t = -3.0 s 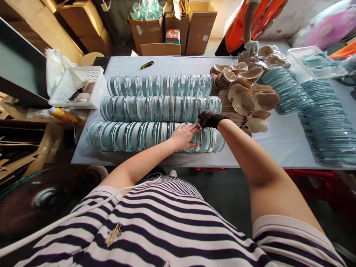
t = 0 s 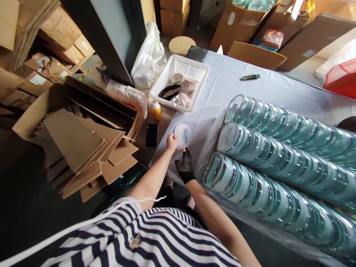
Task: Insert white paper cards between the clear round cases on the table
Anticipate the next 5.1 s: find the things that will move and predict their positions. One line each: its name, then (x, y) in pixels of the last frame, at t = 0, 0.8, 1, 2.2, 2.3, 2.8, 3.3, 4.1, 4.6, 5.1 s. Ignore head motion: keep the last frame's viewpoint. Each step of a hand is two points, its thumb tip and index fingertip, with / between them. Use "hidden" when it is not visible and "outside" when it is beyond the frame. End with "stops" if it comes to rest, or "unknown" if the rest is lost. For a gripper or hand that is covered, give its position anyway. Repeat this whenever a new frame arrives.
stack of white printed paper cards: (182, 136) (318, 219) (353, 238) outside outside outside outside outside outside outside
left hand: (177, 138)/(177, 137) (323, 233)/(304, 215) outside/(337, 234) outside outside outside outside outside outside outside

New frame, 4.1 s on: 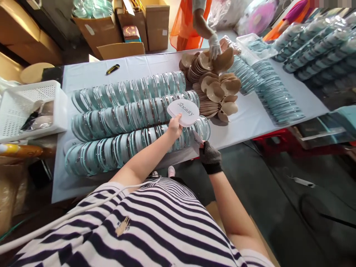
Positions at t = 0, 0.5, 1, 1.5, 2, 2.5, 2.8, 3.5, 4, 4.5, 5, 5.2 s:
stack of white printed paper cards: (184, 112) (185, 114) (187, 113) (174, 111) (171, 114) (171, 114) (172, 115) (158, 116) stops
white printed paper card: hidden hidden hidden (204, 143) (185, 143) hidden hidden hidden hidden hidden hidden hidden
white printed paper card: hidden hidden hidden hidden hidden hidden (180, 116) (178, 147) (174, 142) hidden hidden hidden
left hand: (181, 114)/(180, 110) (182, 115)/(182, 111) (186, 117)/(186, 113) (173, 115)/(173, 112) (170, 116)/(170, 111) (171, 116)/(170, 112) (173, 119)/(173, 117) (156, 116)/(156, 114) (157, 116)/(156, 114) (155, 117)/(154, 114) (157, 118)/(156, 116) (158, 117)/(158, 116)
right hand: (201, 148)/(202, 145) (195, 142)/(195, 143) (208, 124)/(209, 118) (210, 149)/(213, 147) (190, 146)/(191, 145) (181, 147)/(177, 147) (189, 124)/(194, 116) (181, 157)/(184, 153) (177, 145)/(178, 146) (167, 140)/(166, 138) (171, 141)/(171, 144) (167, 141)/(170, 145)

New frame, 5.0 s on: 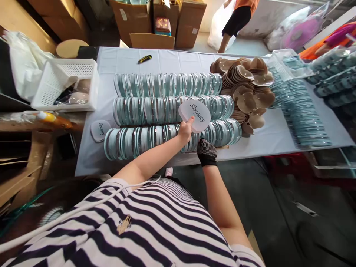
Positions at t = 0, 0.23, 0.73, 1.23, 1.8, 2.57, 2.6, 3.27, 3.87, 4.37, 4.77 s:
stack of white printed paper cards: (195, 115) (194, 115) (190, 123) (180, 113) (180, 115) (184, 116) (184, 116) (166, 113) (166, 116) (170, 116) (159, 120)
white printed paper card: hidden hidden (197, 125) (194, 147) hidden hidden hidden hidden hidden hidden hidden
left hand: (192, 116)/(191, 114) (194, 116)/(193, 114) (193, 127)/(192, 128) (178, 113)/(178, 113) (179, 114)/(179, 113) (182, 117)/(183, 117) (183, 118)/(183, 118) (161, 113)/(162, 112) (163, 115)/(165, 113) (168, 118)/(170, 119) (159, 119)/(161, 119)
right hand: (199, 141)/(197, 144) (198, 141)/(197, 145) (200, 134)/(204, 125) (195, 155)/(197, 153) (189, 147)/(189, 147) (199, 132)/(202, 128) (203, 130)/(207, 123) (189, 162)/(191, 159) (178, 147)/(178, 147) (185, 131)/(190, 123) (185, 137)/(195, 126)

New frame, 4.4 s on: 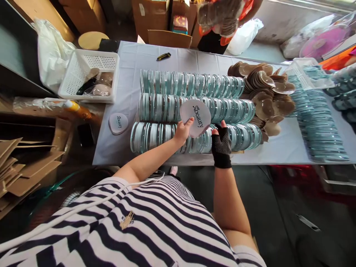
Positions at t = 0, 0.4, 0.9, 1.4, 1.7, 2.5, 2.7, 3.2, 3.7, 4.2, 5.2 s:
stack of white printed paper cards: (195, 117) (184, 119) (178, 113) (177, 113) (177, 112) (176, 114) (175, 110) (161, 111) (162, 111) (163, 112) (152, 109)
white printed paper card: hidden (203, 127) (184, 153) (185, 143) (185, 139) hidden hidden hidden hidden hidden hidden
white printed paper card: hidden hidden hidden hidden hidden (180, 113) (182, 109) (175, 157) (173, 145) hidden hidden
left hand: (194, 118)/(194, 120) (185, 118)/(186, 119) (175, 112)/(175, 110) (175, 112)/(176, 112) (176, 112)/(176, 113) (177, 114)/(178, 116) (174, 113)/(175, 113) (158, 109)/(158, 108) (159, 110)/(160, 109) (159, 111)/(160, 112) (149, 107)/(149, 106)
right hand: (210, 133)/(214, 126) (212, 139)/(222, 129) (189, 156)/(188, 146) (190, 146)/(191, 147) (185, 145)/(185, 147) (184, 126)/(190, 114) (185, 122)/(187, 115) (179, 163)/(180, 159) (176, 150)/(178, 151) (169, 149)/(169, 149) (174, 160)/(179, 156)

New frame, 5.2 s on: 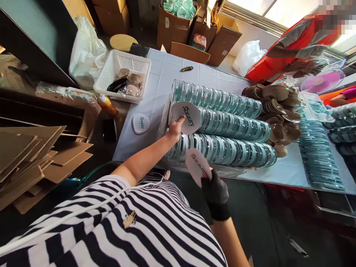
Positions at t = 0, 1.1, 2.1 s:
stack of white printed paper cards: (186, 116) (179, 115) (137, 123)
left hand: (185, 114)/(184, 113) (178, 114)/(177, 113) (135, 114)/(132, 111)
right hand: (205, 168)/(207, 164) (186, 150)/(183, 150) (189, 177)/(191, 173)

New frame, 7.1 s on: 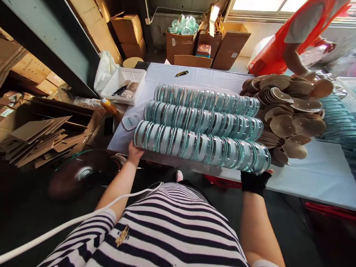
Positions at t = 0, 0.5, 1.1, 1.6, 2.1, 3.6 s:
row of clear round cases: (201, 147) (203, 146) (202, 140) (200, 136) (207, 134) (207, 134)
left hand: (132, 139)/(138, 133) (147, 140)/(152, 134) (150, 136)/(157, 132) (144, 140)/(148, 137) (137, 134)/(131, 130) (157, 121)/(159, 113)

